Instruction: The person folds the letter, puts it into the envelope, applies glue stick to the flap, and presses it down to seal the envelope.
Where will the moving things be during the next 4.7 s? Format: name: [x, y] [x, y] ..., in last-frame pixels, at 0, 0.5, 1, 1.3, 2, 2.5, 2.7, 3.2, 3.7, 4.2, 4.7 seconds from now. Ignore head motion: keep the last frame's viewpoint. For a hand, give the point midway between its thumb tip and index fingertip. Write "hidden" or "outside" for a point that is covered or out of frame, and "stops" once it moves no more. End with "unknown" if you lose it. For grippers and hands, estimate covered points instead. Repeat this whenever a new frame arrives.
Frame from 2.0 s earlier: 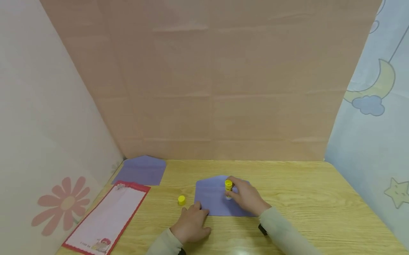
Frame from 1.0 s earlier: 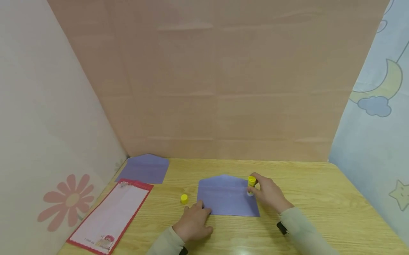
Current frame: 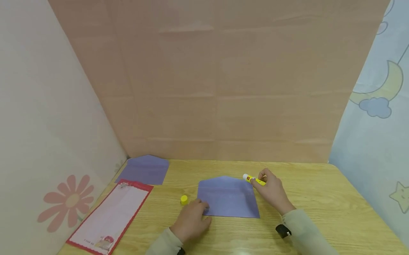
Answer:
yellow glue stick: [254, 180] [249, 184] [245, 187] [244, 188] [232, 196] [225, 202] [225, 204] [227, 206] [225, 206] [226, 203] [253, 187]
yellow glue cap: [185, 200] [185, 199] [184, 199] [184, 198] [202, 197] [210, 196] [212, 198] [214, 202] [215, 202] [217, 197] [251, 179]
left hand: [212, 217] [189, 201] [188, 203] [189, 203] [204, 199] [211, 198] [213, 199] [215, 204] [215, 204] [220, 201] [211, 199]
right hand: [260, 183] [253, 186] [246, 187] [245, 188] [233, 200] [226, 209] [226, 211] [226, 213] [222, 211] [227, 208] [255, 188]

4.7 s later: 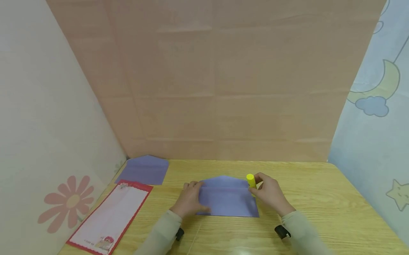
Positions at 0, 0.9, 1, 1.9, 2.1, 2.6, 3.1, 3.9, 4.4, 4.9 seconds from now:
yellow glue stick: [252, 186] [266, 183] stops
yellow glue cap: [251, 178] [267, 176] stops
left hand: [211, 199] [209, 197] [209, 197] [211, 205] [214, 205] [215, 205] [221, 207] [208, 205] [210, 207] [222, 211]
right hand: [254, 188] [270, 185] [270, 187] [239, 205] [233, 207] [232, 207] [229, 209] [239, 208] [241, 206] [236, 208]

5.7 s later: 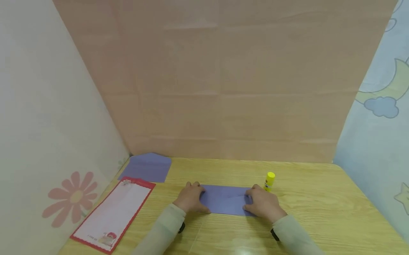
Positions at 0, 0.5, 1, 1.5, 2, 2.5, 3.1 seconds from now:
purple envelope: [228, 200] [228, 200] [228, 199] [228, 193] [227, 178] [227, 173] [227, 173]
left hand: [210, 205] [211, 205] [210, 204] [211, 207] [215, 218] [215, 221] [176, 205]
right hand: [249, 204] [248, 204] [246, 204] [235, 212] [234, 195] [234, 187] [239, 199]

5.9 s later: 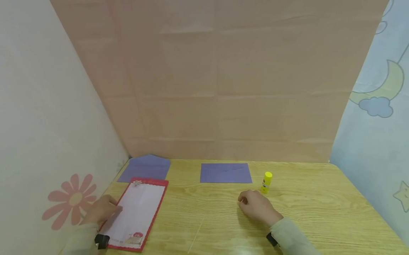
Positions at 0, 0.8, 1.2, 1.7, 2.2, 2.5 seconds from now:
red-bordered letter paper: [135, 212] [137, 212] [138, 211] [138, 213] [160, 209] hidden
left hand: [120, 210] [127, 213] [128, 213] [128, 211] [149, 198] unknown

